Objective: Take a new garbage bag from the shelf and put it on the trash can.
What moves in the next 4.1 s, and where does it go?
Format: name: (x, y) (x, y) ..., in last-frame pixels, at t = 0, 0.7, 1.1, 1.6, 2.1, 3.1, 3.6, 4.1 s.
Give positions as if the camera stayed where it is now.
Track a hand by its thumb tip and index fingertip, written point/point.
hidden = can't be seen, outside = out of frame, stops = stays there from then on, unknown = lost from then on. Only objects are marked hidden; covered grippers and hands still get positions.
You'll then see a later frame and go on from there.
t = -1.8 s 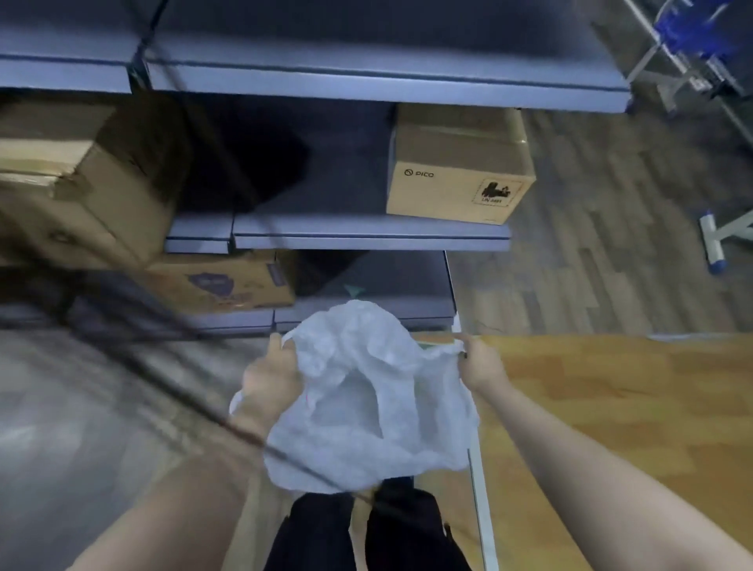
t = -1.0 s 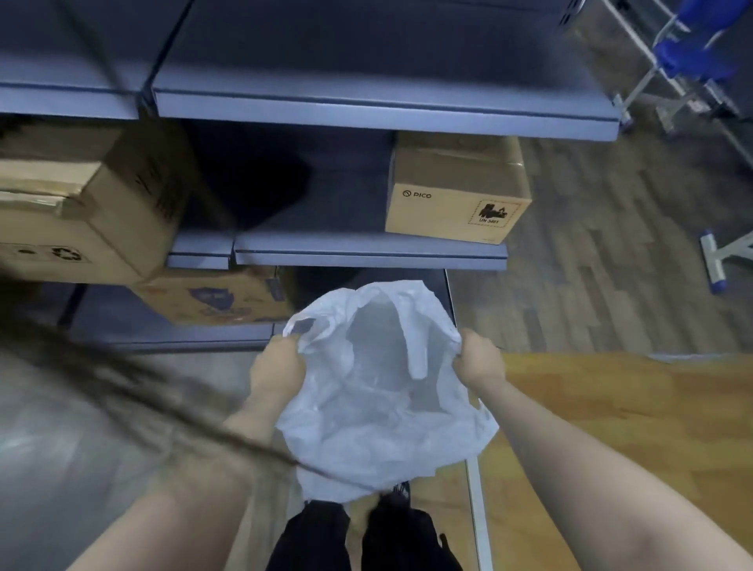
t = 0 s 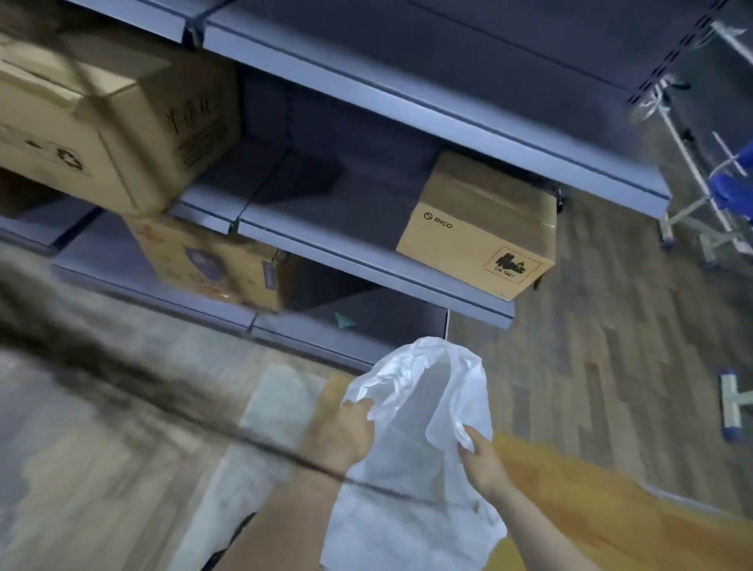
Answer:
white plastic garbage bag: (414, 459) (376, 475) (385, 464) (388, 440) (382, 449) (385, 457) (382, 452) (380, 446)
left hand: (364, 418)/(369, 399) (322, 416)/(337, 391) (365, 435)/(382, 404) (359, 470)/(381, 436) (354, 457)/(361, 433) (354, 427)/(362, 416) unknown
right hand: (459, 442)/(448, 439) (412, 433)/(404, 440) (421, 428)/(435, 408) (392, 451)/(400, 431) (406, 478)/(403, 475) (373, 457)/(381, 462) unknown

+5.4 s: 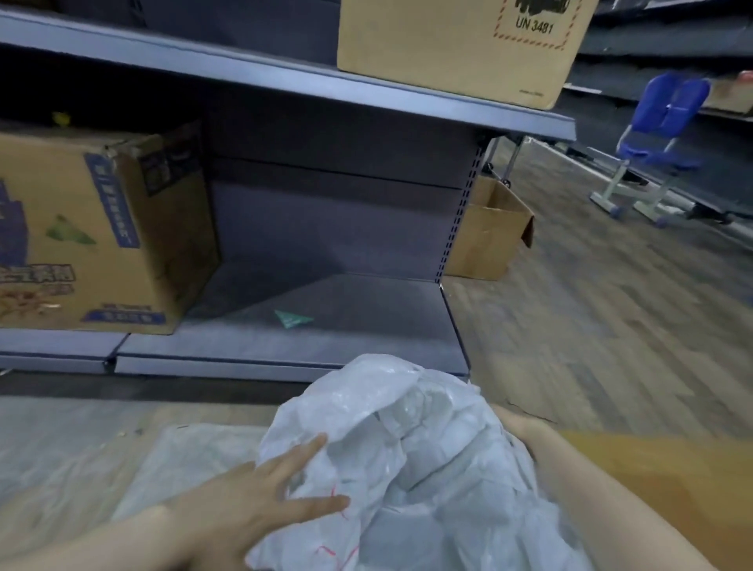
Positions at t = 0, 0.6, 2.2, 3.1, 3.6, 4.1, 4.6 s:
white plastic garbage bag: (412, 471) (417, 518) (393, 494) hidden hidden (412, 476) (391, 495)
left hand: (298, 559)/(353, 508) (299, 511)/(370, 535) (323, 366)/(322, 346) unknown
right hand: (461, 402)/(455, 412) outside (510, 410)/(513, 400) unknown

